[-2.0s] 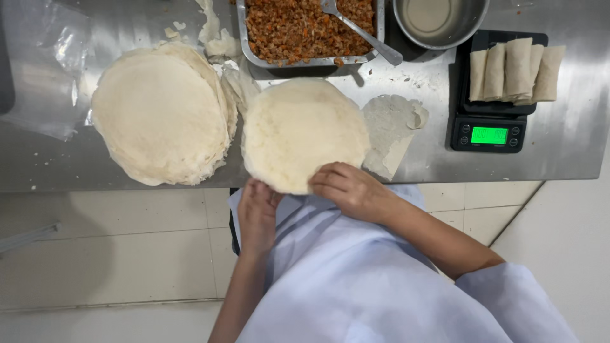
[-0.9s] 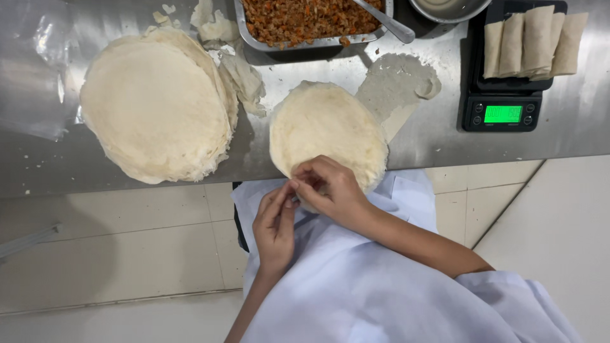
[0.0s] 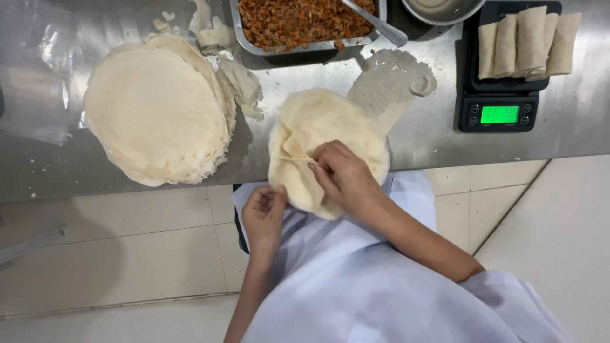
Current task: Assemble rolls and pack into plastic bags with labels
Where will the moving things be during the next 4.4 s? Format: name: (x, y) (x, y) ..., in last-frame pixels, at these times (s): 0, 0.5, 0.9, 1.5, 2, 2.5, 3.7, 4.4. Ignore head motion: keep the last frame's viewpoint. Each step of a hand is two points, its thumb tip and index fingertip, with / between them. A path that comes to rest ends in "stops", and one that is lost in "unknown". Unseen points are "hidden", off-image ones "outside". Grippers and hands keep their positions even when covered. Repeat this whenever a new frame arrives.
metal fork: (372, 18) (372, 18) (372, 18) (372, 18) (372, 18) (372, 18) (372, 18) outside
thick bunch of round wrappers: (328, 151) (318, 147) (331, 153) (141, 123) (159, 113) (159, 113) hidden hidden
thin bunch of round wrappers: hidden hidden hidden (341, 133) (337, 118) (323, 128) (165, 112) (159, 115)
spring roll wrapper: hidden hidden hidden hidden hidden (330, 128) (381, 110) (329, 131)
left hand: (281, 188)/(281, 190) (276, 165)/(279, 174) (294, 145)/(290, 153) (80, 111)/(80, 143) (278, 149)/(300, 142) (287, 163)/(293, 158) (187, 123)/(107, 88) (334, 113)/(329, 91)
right hand: (309, 165)/(320, 171) (317, 161)/(321, 147) (323, 141)/(326, 137) (381, 119)/(377, 119) (296, 126)/(293, 95) (337, 138)/(331, 138) (388, 133)/(412, 150) (406, 14)/(384, 3)

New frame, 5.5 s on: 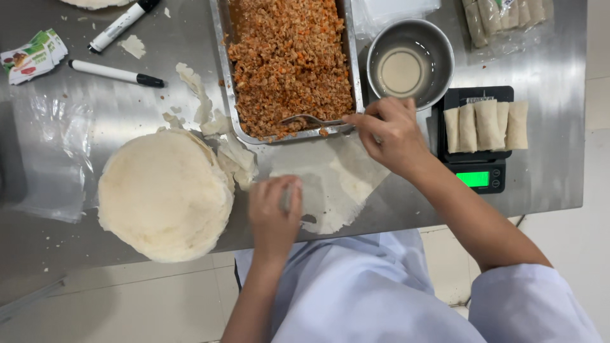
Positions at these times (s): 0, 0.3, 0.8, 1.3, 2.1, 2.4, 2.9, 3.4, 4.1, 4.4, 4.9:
metal fork: (329, 123) (322, 119) (344, 140) (360, 183) (373, 183) (380, 132) (362, 119) stops
spring roll wrapper: (319, 187) (319, 187) (319, 187) (322, 183) (319, 185) (324, 202) (314, 188) (316, 195) (304, 201) (310, 198) (308, 192)
left hand: (298, 185)/(295, 179) (281, 139)/(268, 140) (294, 197)/(292, 196) (326, 206)/(310, 176) (342, 238)/(331, 221) (331, 251)/(330, 249) (311, 192)/(307, 188) (321, 215)/(324, 209) (295, 231)/(285, 225) (312, 222)/(316, 215) (305, 204)/(302, 199)
right hand: (359, 121)/(349, 123) (349, 117)/(338, 116) (367, 142)/(359, 135) (393, 182)/(382, 184) (408, 186)/(398, 186) (414, 139)/(405, 132) (317, 219)/(313, 204) (333, 199)/(336, 196) (307, 226)/(308, 217) (319, 222)/(315, 215) (312, 199)/(317, 193)

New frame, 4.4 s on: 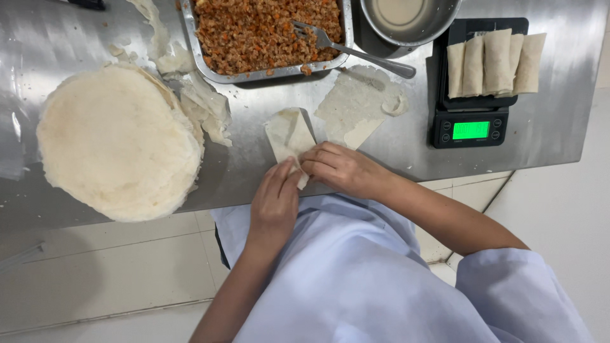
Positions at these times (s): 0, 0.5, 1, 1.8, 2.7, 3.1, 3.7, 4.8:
spring roll wrapper: (292, 148) (290, 142) (287, 147) (279, 143) (300, 139) (289, 134) (284, 153) (337, 169)
left hand: (295, 176)/(299, 168) (287, 157)/(284, 152) (291, 173)/(289, 161) (278, 157)/(270, 150) (301, 131)/(308, 114) (282, 122)/(291, 103) (263, 151)/(250, 135) (318, 173)/(320, 151)
right hand: (302, 175)/(298, 167) (295, 150)/(301, 143) (299, 159)/(296, 153) (284, 156)/(277, 147) (394, 56)/(409, 40) (338, 130)/(305, 125) (300, 156)/(296, 152) (365, 175)/(348, 160)

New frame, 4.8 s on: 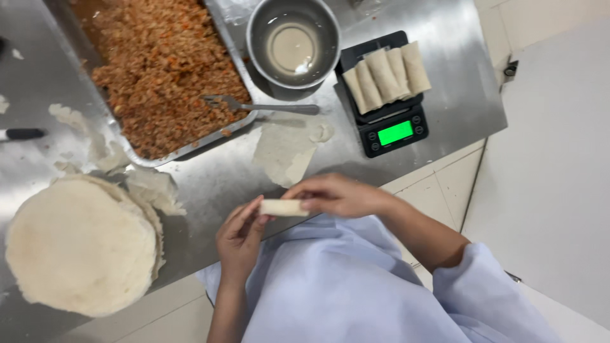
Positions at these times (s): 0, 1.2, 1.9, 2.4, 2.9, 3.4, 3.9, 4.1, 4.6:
thin bunch of round wrappers: (81, 246) (145, 239) (260, 195) (258, 199) (253, 201) (247, 197) (257, 193) stops
spring roll wrapper: (284, 207) (396, 68) stops
right hand: (298, 209)/(283, 200) (241, 246)/(233, 239) (223, 271)/(224, 249) (257, 244)/(246, 243) (256, 260)/(256, 256) (265, 204)/(258, 207) (225, 249)/(224, 242) (229, 247)/(228, 246) (234, 245)/(235, 244)

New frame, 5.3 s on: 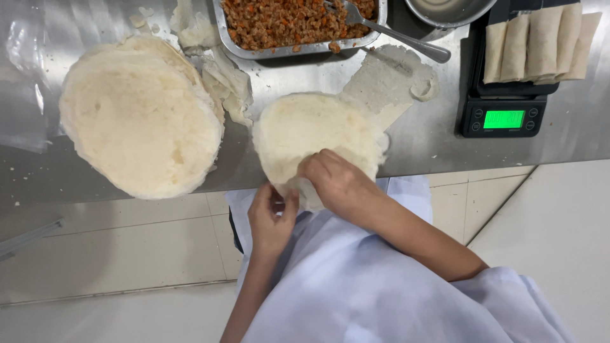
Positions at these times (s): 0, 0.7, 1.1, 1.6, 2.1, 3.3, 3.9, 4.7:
metal fork: (389, 32) (389, 32) (389, 32) (389, 32) (378, 29) (356, 22) (360, 122) (400, 15)
thin bunch of round wrappers: (319, 143) (320, 138) (323, 140) (117, 117) (139, 119) stops
spring roll wrapper: (315, 171) (323, 153) (330, 150) (444, 113) (326, 129) (317, 111) (314, 113) (320, 133)
left hand: (289, 192)/(280, 180) (281, 150)/(273, 141) (287, 136)/(280, 144) (98, 125)/(8, 110) (285, 106)/(270, 87) (326, 159)/(311, 147) (315, 174)/(306, 161) (316, 185)/(322, 182)
right hand: (300, 169)/(304, 171) (302, 139)/(300, 140) (320, 129)/(321, 125) (463, 118)/(455, 110) (401, 32)/(400, 22) (376, 26)/(362, 17) (396, 121)/(382, 125) (432, 34)/(414, 22)

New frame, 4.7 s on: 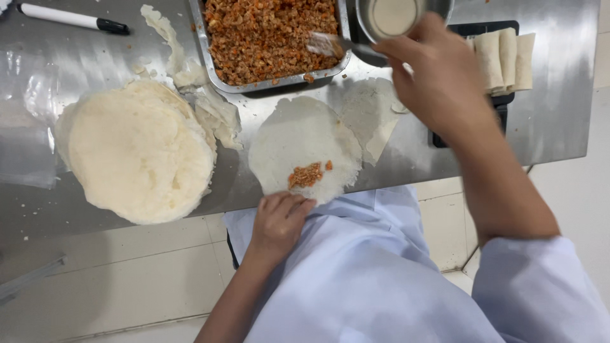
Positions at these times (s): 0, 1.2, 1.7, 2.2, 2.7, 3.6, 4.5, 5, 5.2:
metal fork: (360, 48) (348, 57) stops
spring roll wrapper: (305, 152) (285, 139) (296, 133) (294, 131) (293, 121) (305, 132) (279, 134) (287, 154) (295, 155)
left hand: (304, 201)/(310, 198) (287, 173)/(286, 166) (308, 164)/(309, 159) (294, 148)/(290, 143) (285, 138)/(279, 136) (304, 127)/(315, 114) (268, 132)/(271, 113) (274, 155)/(264, 141) (286, 175)/(283, 166)
right hand: (389, 61)/(373, 53) (297, 170)/(294, 165) (307, 167)/(299, 154) (298, 147)/(306, 143) (295, 136)/(290, 132) (386, 54)/(398, 51) (298, 151)/(296, 124) (295, 164)/(291, 159) (303, 159)/(303, 159)

